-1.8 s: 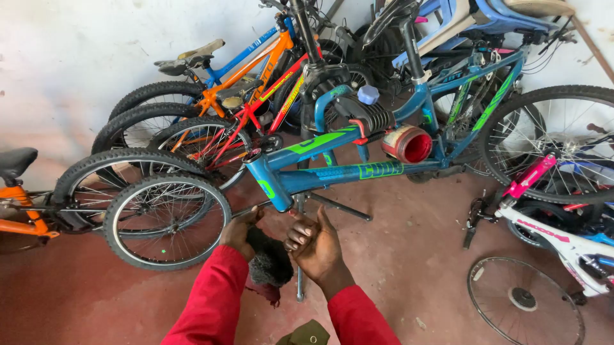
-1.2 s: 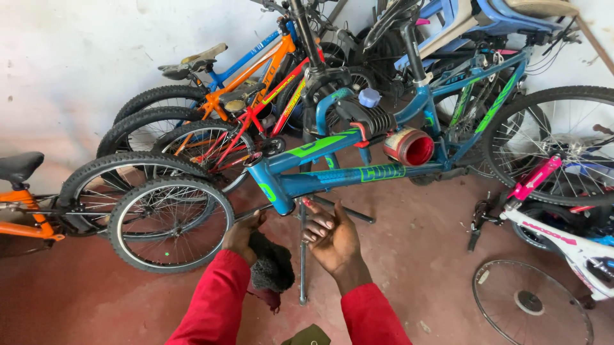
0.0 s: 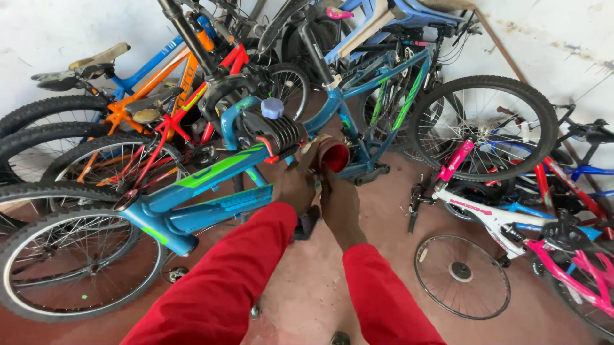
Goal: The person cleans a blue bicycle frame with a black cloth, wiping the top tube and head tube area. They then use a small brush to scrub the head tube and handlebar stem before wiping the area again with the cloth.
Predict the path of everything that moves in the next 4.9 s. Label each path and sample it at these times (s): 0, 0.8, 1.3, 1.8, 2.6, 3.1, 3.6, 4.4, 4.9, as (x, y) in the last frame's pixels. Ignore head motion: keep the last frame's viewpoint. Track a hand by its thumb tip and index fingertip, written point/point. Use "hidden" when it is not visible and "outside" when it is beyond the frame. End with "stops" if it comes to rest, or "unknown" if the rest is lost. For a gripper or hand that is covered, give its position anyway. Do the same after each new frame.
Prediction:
black and maroon cloth: (306, 222) (311, 248) (288, 238) (254, 184) (282, 191) (273, 179) stops
left hand: (312, 168)/(313, 173) (311, 173)/(319, 144) (290, 177)/(295, 160) (195, 120)/(199, 110) (234, 142)/(213, 142) (188, 25)/(163, 20) (186, 12)/outside outside outside
right hand: (325, 179)/(322, 169) (326, 190)/(326, 180) (288, 196)/(289, 211) (228, 94)/(227, 102) (213, 124)/(220, 120) (209, 82)/(219, 58) (189, 50)/(196, 42) (182, 45)/(192, 38) (181, 38)/(190, 33)

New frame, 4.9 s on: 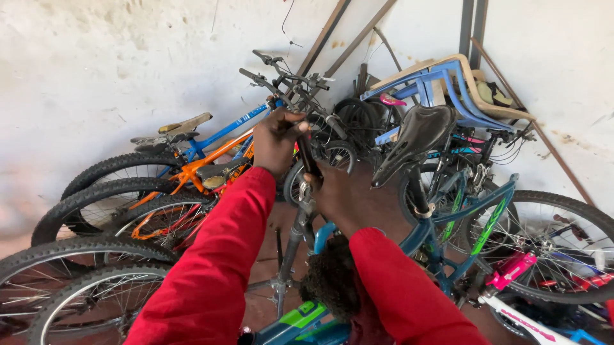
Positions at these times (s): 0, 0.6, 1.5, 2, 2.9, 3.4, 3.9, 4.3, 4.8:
left hand: (309, 123)/(305, 117) (302, 120)/(298, 122) (271, 120)/(285, 123) (261, 117)/(281, 127) (252, 108)/(272, 132) (238, 111)/(258, 131) (252, 117)/(278, 126) (259, 118)/(273, 135) (304, 185)/(304, 195)
right hand: (304, 170)/(309, 162) (305, 170)/(310, 162) (288, 135)/(287, 130) (278, 133)/(277, 128) (266, 152)/(263, 135) (263, 157)/(270, 142) (274, 138)/(276, 119) (275, 149)/(269, 128) (311, 220)/(313, 194)

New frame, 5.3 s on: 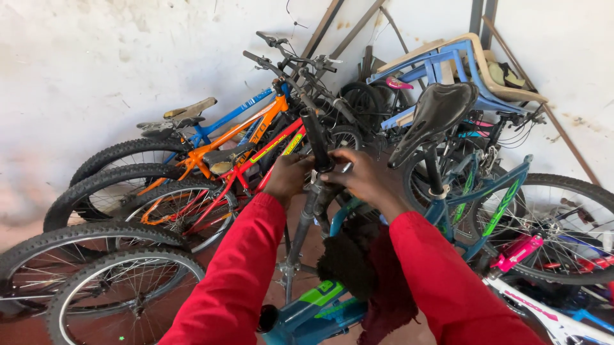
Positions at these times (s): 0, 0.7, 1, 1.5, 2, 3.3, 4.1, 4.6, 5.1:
small metal bearing ring: hidden (322, 163) (325, 155) (327, 143) hidden (321, 93) (323, 125) (318, 94) (323, 96)
left hand: (318, 161)/(319, 161) (307, 166)/(302, 163) (314, 144)/(318, 152) (339, 153)/(326, 152) (339, 109)/(319, 110) (309, 87)/(316, 98) (334, 135)/(323, 128) (313, 86)/(316, 105) (329, 93)/(313, 86)
right hand: (320, 180)/(327, 156) (322, 175)/(329, 149) (320, 167)/(329, 138) (327, 155)/(335, 132) (325, 158)/(338, 134) (335, 83)/(343, 84) (340, 119)/(340, 124) (353, 118)/(357, 126) (344, 121)/(347, 125)

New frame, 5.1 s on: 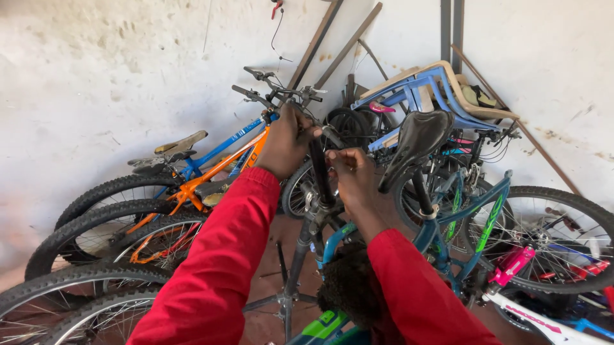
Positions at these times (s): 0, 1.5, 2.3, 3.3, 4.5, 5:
small metal bearing ring: (312, 131) (308, 151) hidden hidden hidden hidden
left hand: (318, 128)/(302, 123) (276, 121)/(317, 136) (274, 125)/(316, 147) (299, 136)/(310, 149) (293, 135)/(322, 146) (299, 119)/(319, 146)
right hand: (333, 152)/(336, 156) (315, 156)/(316, 149) (298, 171)/(298, 164) (303, 165)/(303, 163) (309, 156)/(312, 150) (314, 144)/(312, 145)

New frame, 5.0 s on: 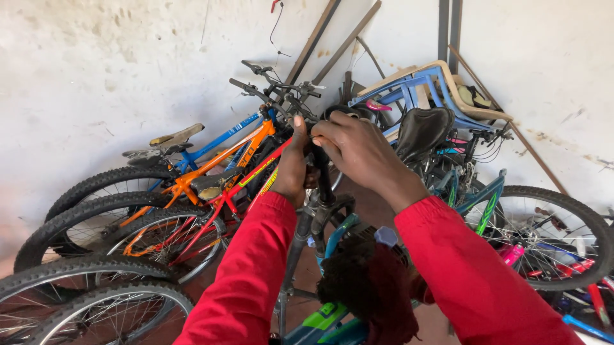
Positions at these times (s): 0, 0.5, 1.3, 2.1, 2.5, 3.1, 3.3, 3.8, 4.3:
black and maroon cloth: (368, 286) (368, 286) (368, 286) (368, 286) (368, 286) (368, 286) (369, 296) (357, 315) (347, 330)
small metal bearing ring: hidden (319, 139) (316, 138) (338, 187) (337, 206) (357, 277) (371, 300) (352, 319) outside
left hand: (304, 113)/(323, 141) (313, 121)/(319, 116) (308, 135)/(314, 127) (277, 150)/(279, 154) (333, 218)/(326, 196) (357, 280)/(346, 272) (369, 307)/(359, 299) (362, 321)/(352, 315) outside
right hand: (319, 138)/(317, 139) (316, 142)/(315, 124) (319, 157)/(324, 144) (353, 181)/(339, 177) (355, 208)/(342, 194) (403, 265)/(391, 255) (397, 282)/(411, 257) (395, 324)/(386, 318) outside/(389, 344)

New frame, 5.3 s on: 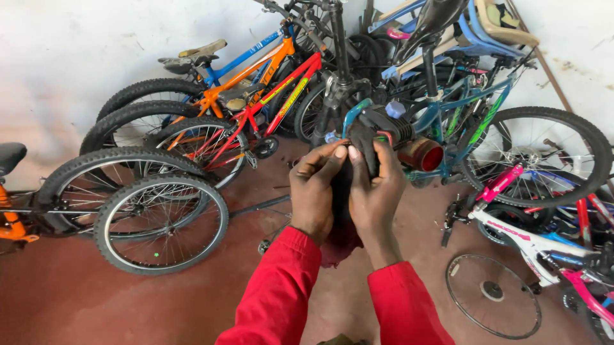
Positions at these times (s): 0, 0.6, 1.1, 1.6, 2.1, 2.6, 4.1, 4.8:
black and maroon cloth: (343, 196) (353, 198) (349, 208) (349, 211) (346, 219) (342, 209) (336, 221) (336, 222)
small metal bearing ring: (340, 146) hidden hidden hidden hidden (321, 170) (341, 171) hidden
left hand: (346, 149)/(345, 141) (370, 160)/(367, 151) (361, 169)/(360, 164) (357, 168)/(356, 164) (351, 167)/(348, 161) (328, 165)/(324, 158) (342, 166)/(339, 165) (359, 171)/(357, 172)
right hand: (356, 148)/(369, 140) (380, 152)/(383, 154) (376, 158)/(379, 161) (365, 168)/(374, 179) (366, 165)/(377, 171) (375, 162)/(374, 173) (359, 161)/(353, 156) (364, 158)/(354, 159)

